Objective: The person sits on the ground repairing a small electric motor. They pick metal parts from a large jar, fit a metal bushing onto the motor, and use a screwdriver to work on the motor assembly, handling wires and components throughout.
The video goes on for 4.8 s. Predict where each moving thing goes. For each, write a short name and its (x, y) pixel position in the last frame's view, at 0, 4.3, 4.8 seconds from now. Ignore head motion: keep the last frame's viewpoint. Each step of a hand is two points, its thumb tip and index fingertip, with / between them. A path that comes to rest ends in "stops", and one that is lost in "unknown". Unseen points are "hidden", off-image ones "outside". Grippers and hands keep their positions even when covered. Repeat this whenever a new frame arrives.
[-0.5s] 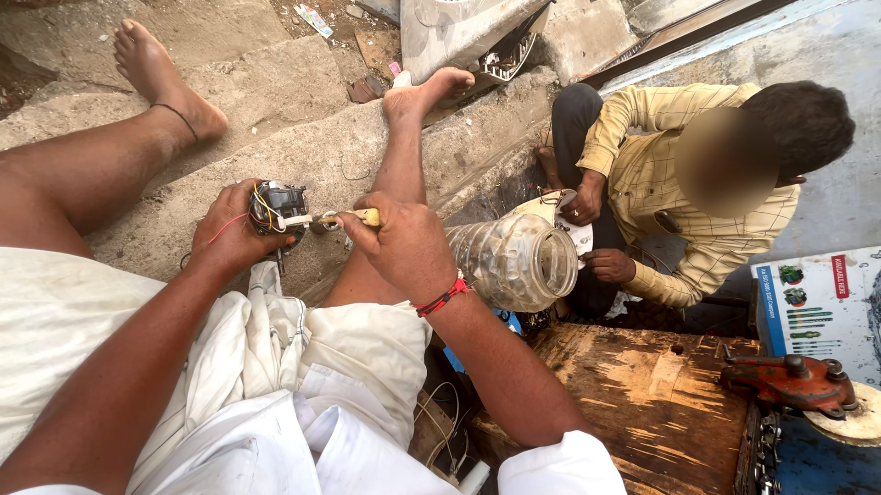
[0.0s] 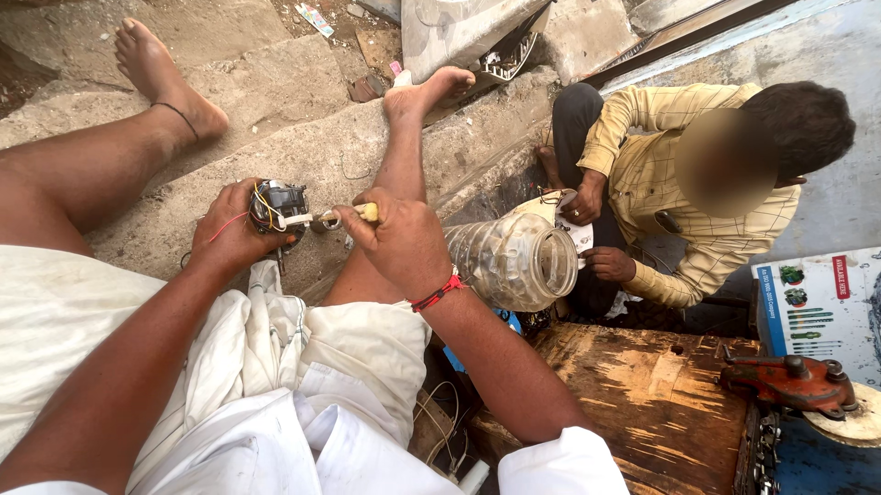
green and yellow screwdriver: hidden outside (429, 299)
right hand: (338, 210)/(362, 210) outside (451, 329)/(454, 311)

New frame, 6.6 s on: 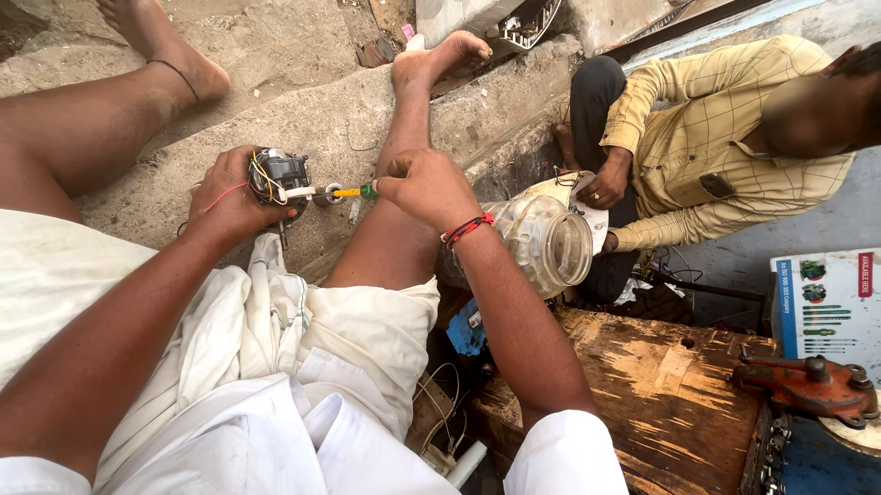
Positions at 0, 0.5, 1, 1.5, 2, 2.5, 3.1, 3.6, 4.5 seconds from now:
right hand: (380, 187)/(391, 185) (379, 197)/(389, 191) (366, 200)/(377, 190) (353, 200)/(374, 188) (359, 198)/(373, 189) (354, 200)/(366, 191) (359, 196)/(371, 187) (366, 194)/(382, 185) (361, 204)/(379, 194)

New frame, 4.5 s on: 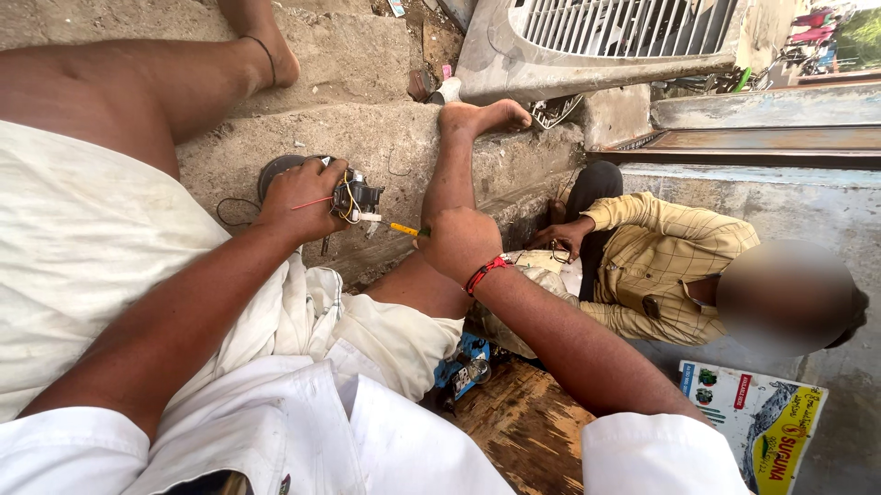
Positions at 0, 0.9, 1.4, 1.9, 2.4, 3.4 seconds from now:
right hand: (417, 244)/(431, 239) (419, 248)/(437, 244) (423, 247)/(438, 245) (424, 242)/(430, 237) (431, 220)/(443, 208) (472, 245)/(439, 253)

